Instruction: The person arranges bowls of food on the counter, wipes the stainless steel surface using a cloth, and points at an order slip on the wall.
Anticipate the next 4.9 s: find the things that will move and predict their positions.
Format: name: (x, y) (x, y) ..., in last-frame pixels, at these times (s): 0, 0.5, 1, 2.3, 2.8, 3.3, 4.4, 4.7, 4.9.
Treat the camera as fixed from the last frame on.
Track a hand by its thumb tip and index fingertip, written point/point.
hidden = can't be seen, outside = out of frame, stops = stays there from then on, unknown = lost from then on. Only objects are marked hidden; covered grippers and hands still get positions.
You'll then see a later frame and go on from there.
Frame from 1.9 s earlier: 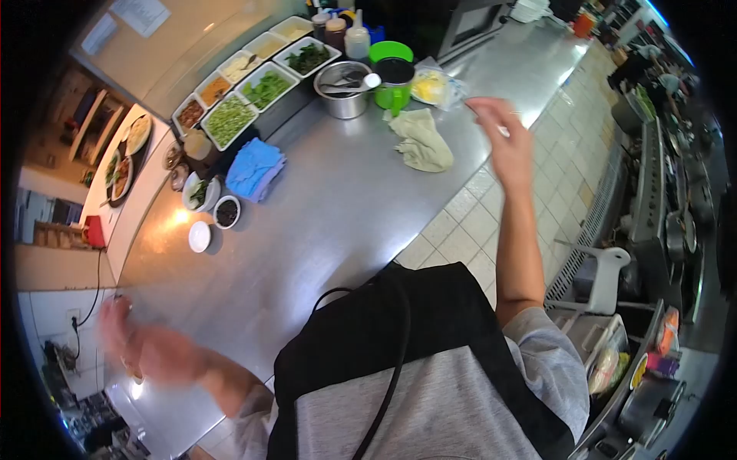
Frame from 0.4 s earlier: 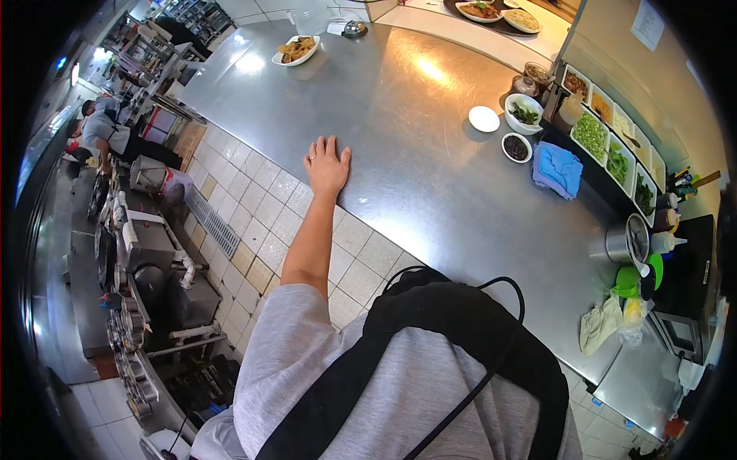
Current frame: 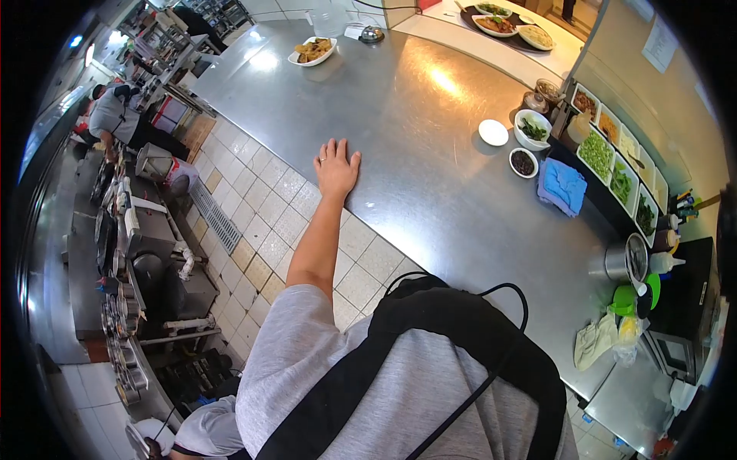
white square bowl of mushroom stir-fry: (312, 52) (312, 52) (312, 52) (312, 52) (315, 56) (391, 137) (527, 247) stops
small metal tongs: (634, 258) (634, 258) (634, 258) (634, 258) (634, 258) (634, 258) (564, 267) (558, 259) (564, 254)
left hand: (357, 154)/(342, 140) (355, 157)/(342, 144) (354, 158)/(341, 144) (304, 79)/(303, 82) (309, 64)/(316, 67) (360, 149)/(368, 146) (487, 239)/(490, 225) stops
right hand: (620, 332)/(622, 331) (666, 417)/(676, 375) (446, 439)/(411, 437) (470, 248)/(483, 224) (473, 245)/(490, 225) (591, 253)/(596, 251) (573, 288)/(575, 277) (569, 278)/(568, 271) (574, 282)/(575, 269)

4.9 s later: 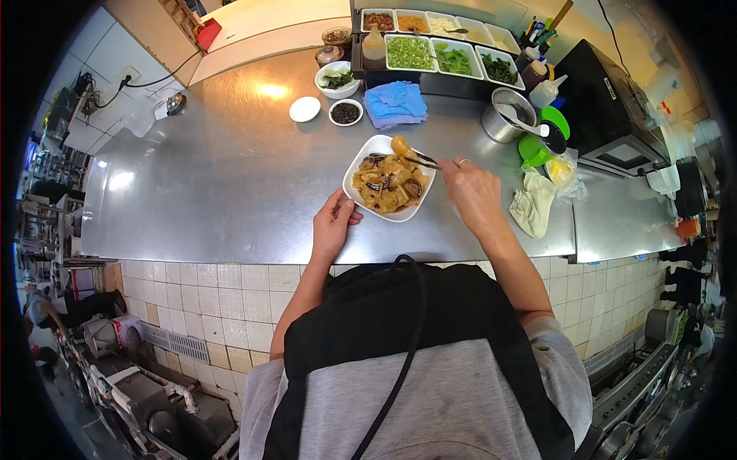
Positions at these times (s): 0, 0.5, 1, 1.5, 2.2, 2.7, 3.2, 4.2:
white square bowl of mushroom stir-fry: (389, 179) (389, 180) (388, 179) (388, 179) (389, 179) (391, 179) (402, 180) (464, 197)
small metal tongs: (423, 160) (422, 165) (412, 163) (404, 162) (410, 165) (509, 105) stops
left hand: (350, 201)/(346, 187) (350, 202)/(347, 189) (351, 202)/(348, 188) (350, 202)/(348, 189) (350, 201)/(347, 187) (350, 198)/(343, 182) (359, 189)/(358, 176) (427, 178)/(432, 167)
right hand: (452, 175)/(445, 164) (453, 180)/(447, 166) (439, 175)/(431, 167) (427, 174)/(422, 162) (435, 174)/(430, 165) (533, 112)/(531, 115) (523, 215)/(523, 213) (512, 209)/(512, 211)

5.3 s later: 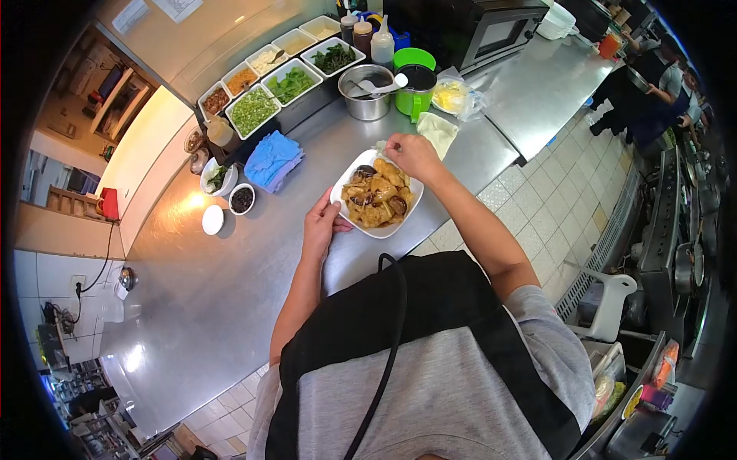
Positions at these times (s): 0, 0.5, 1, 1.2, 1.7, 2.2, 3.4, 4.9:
white square bowl of mushroom stir-fry: (377, 194) (377, 194) (376, 194) (376, 194) (374, 194) (307, 200) stops
pale yellow-green cloth: (433, 136) (434, 135) (435, 135) (437, 136) (439, 138) (434, 148) (430, 155) (430, 155)
plastic-wrapped bowl of yellow food: (453, 97) (453, 97) (453, 97) (453, 97) (453, 97) (453, 97) (466, 110) (460, 115)
left hand: (337, 203)/(335, 188) (336, 204)/(334, 189) (337, 204)/(334, 189) (337, 205)/(335, 190) (335, 206)/(332, 191) (284, 230)/(276, 219) stops
right hand: (389, 150)/(393, 149) (409, 165)/(410, 162) (424, 167)/(417, 168) (421, 170)/(413, 172) (423, 176)/(421, 174) (422, 181)/(414, 171) (479, 91)/(480, 83) (557, 137)/(555, 140)

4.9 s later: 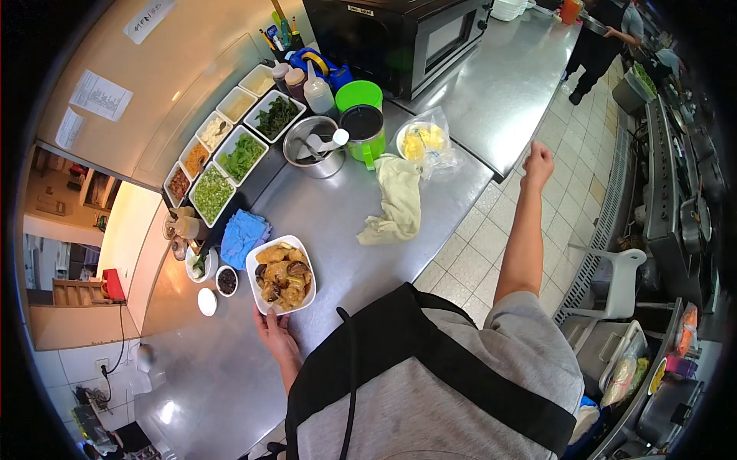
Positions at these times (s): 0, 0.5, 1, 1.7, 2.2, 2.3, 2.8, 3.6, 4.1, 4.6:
pale yellow-green cloth: (395, 202) (395, 202) (395, 202) (395, 202) (368, 219) (364, 223) (346, 234) (410, 217) (416, 198) (342, 246)
plastic-wrapped bowl of yellow food: (423, 141) (423, 141) (422, 142) (409, 126) stops
right hand: (533, 141)/(532, 144) (535, 164)/(539, 160) (437, 158)/(448, 137) (424, 153)/(433, 121) (374, 261)/(371, 231) (376, 262)/(370, 232) (316, 209)/(320, 191) (460, 215)/(455, 217) (423, 137)/(389, 121) (385, 257)/(369, 263)

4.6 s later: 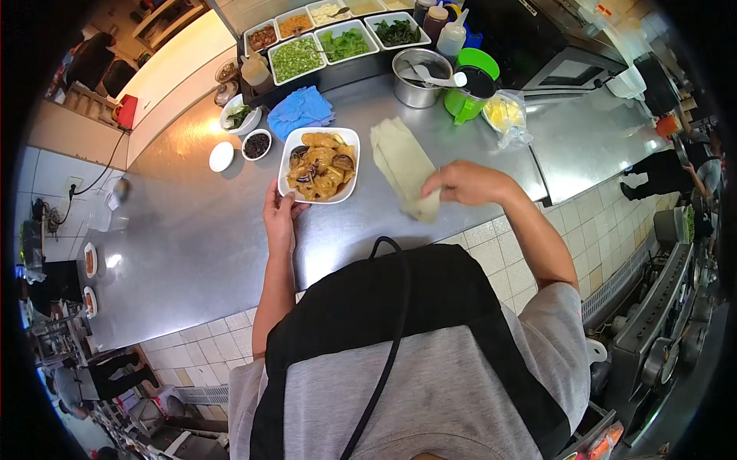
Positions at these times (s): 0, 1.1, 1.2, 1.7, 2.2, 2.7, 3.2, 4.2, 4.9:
white square bowl of mushroom stir-fry: (319, 166) (318, 165) (319, 165) (318, 165) (264, 211) (247, 216) stops
pale yellow-green cloth: (405, 167) (537, 236) (536, 232) (465, 187) (392, 183) (344, 109) stops
squeeze bottle of brown sauce: (256, 72) (256, 72) (256, 72) (256, 72) (256, 72) (256, 72) (230, 61) (272, 202) (258, 63)
left hand: (290, 193)/(283, 178) (290, 193)/(283, 177) (290, 192)/(282, 177) (291, 196)/(284, 176) (248, 247)/(239, 230) (227, 289)/(218, 283) (217, 316)/(214, 307) (204, 274)/(205, 263) (191, 287)/(193, 278)
right hand: (443, 198)/(425, 195) (567, 229)/(554, 217) (574, 225)/(566, 212) (515, 163)/(502, 153) (413, 199)/(400, 179) (259, 88)/(274, 59) (210, 83)/(219, 59) (283, 220)/(266, 191) (239, 83)/(253, 56)

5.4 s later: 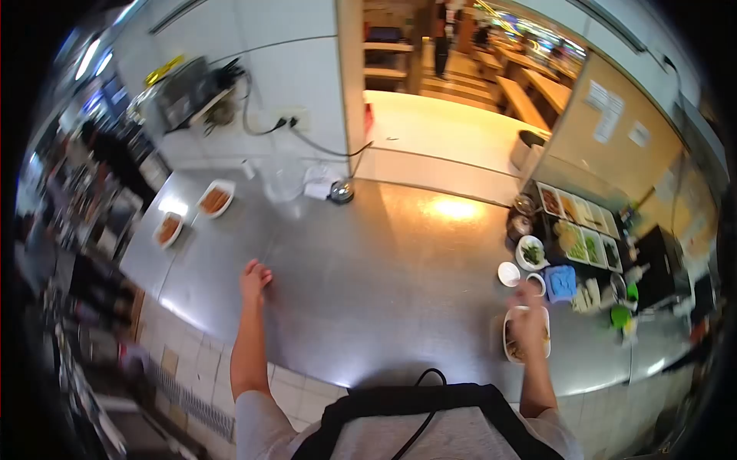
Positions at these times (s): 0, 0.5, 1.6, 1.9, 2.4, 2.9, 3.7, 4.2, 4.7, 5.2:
white square plate of sliced fried cutlet: (215, 199) (215, 198) (298, 249) (350, 263) (350, 263) (350, 263) (355, 266) (402, 296) (471, 350) (471, 349)
white square plate of fried pork pieces: (169, 230) (169, 230) (169, 230) (169, 230) (168, 228) (167, 231) (212, 247) (295, 290) (390, 324) (407, 330)
left hand: (259, 265)/(257, 260) (221, 207)/(218, 214) (259, 262)/(262, 253) (185, 246)/(186, 250) (168, 241)/(168, 246) (167, 242)/(171, 244) (203, 272)/(206, 265) (273, 315)/(277, 303) (362, 345)/(360, 321) (377, 352)/(380, 327)
right hand: (512, 303)/(519, 287) (403, 343)/(410, 320) (404, 343)/(411, 320) (404, 341)/(416, 316) (404, 342)/(415, 315) (404, 342)/(414, 314) (389, 266)/(389, 259) (437, 307)/(439, 298) (497, 366)/(501, 357) (501, 361)/(504, 352)

